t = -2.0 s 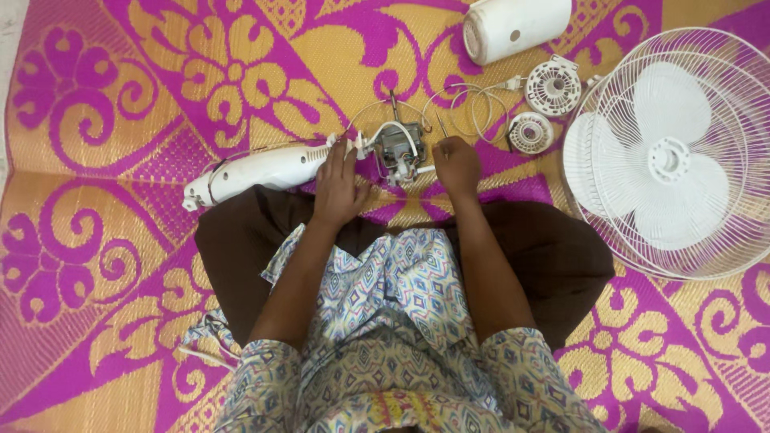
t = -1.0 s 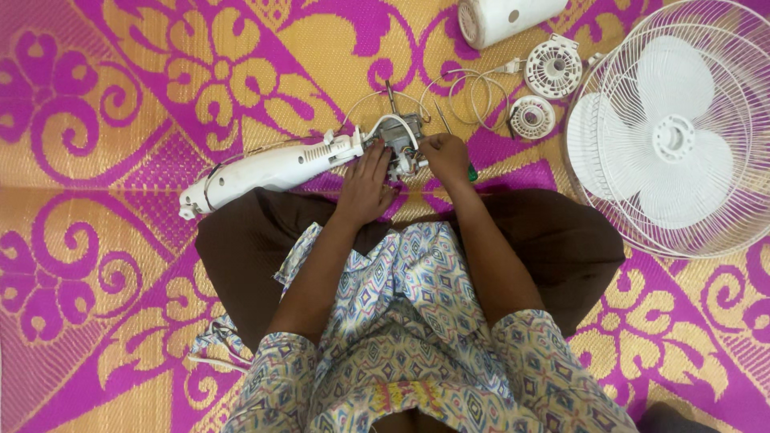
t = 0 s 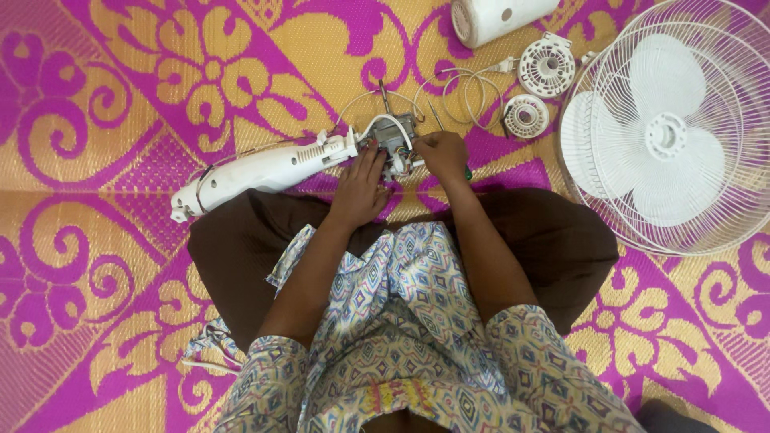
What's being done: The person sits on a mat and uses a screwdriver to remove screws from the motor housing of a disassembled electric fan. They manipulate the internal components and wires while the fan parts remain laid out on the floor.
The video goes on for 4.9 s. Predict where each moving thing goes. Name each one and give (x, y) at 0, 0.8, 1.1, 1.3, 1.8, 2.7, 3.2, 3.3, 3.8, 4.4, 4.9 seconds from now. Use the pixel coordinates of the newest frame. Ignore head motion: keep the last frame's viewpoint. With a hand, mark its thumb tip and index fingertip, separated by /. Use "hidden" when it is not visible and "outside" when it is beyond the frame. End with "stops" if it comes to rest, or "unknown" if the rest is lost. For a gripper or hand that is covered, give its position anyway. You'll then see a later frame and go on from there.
left hand: (389, 193)/(381, 153) (387, 192)/(380, 152) (386, 193)/(379, 151) (387, 193)/(380, 151) (386, 194)/(379, 153) (385, 196)/(379, 154) (388, 195)/(380, 154) (387, 195)/(380, 153) (409, 185)/(401, 147) (405, 177)/(403, 145) (405, 180)/(400, 143)

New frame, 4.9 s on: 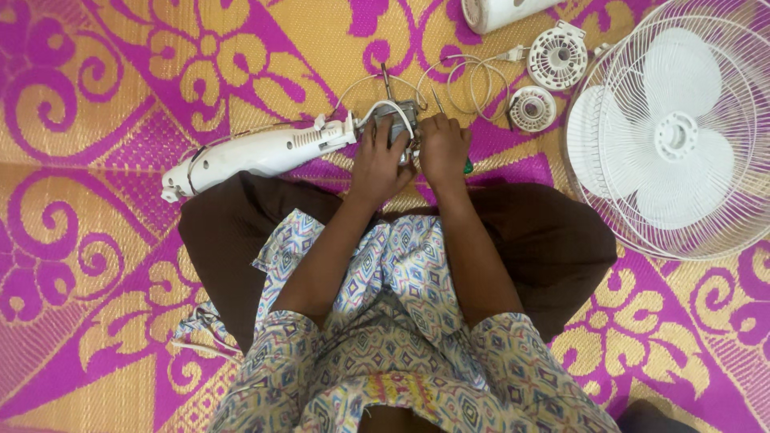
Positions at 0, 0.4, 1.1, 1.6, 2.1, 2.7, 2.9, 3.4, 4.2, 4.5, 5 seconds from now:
green-handled screwdriver: (442, 112) (441, 115) (449, 126) (453, 164) (442, 172) (440, 173) (442, 173) (442, 173) (438, 173) (438, 170) (441, 166)
left hand: (408, 168)/(405, 130) (411, 168)/(411, 127) (408, 169)/(411, 134) (405, 171)/(408, 134) (406, 169)/(411, 135) (408, 169)/(411, 137) (408, 169)/(411, 137) (409, 170)/(411, 138) (407, 168)/(410, 134) (408, 163)/(408, 124) (405, 160)/(405, 114)
right hand: (423, 133)/(423, 129) (436, 126)/(438, 124) (454, 142)/(459, 139) (466, 186)/(475, 177) (459, 189)/(458, 181) (450, 194)/(457, 177) (453, 191)/(460, 175) (451, 193)/(459, 178) (441, 184)/(453, 177) (441, 182)/(452, 174) (445, 179)/(455, 166)

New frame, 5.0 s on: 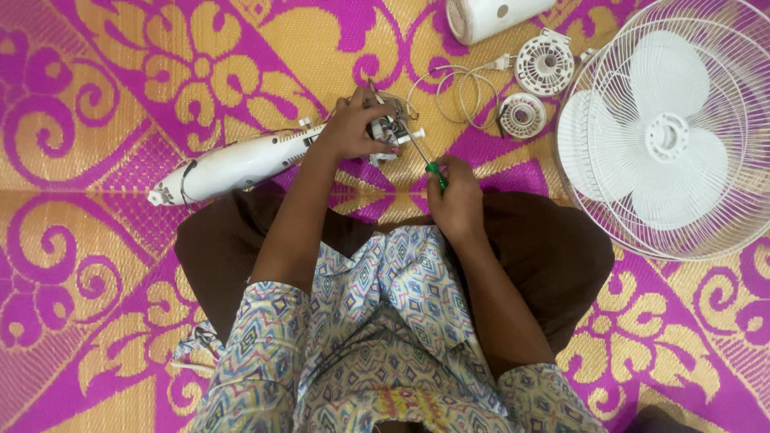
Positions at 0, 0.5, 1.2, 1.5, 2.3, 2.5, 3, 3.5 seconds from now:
right hand: (433, 175)/(442, 161) (429, 173)/(436, 160) (429, 173)/(436, 155) (429, 172)/(435, 154) (430, 173)/(438, 151) (427, 170)/(429, 159) (427, 173)/(425, 154) (426, 174)/(430, 158)

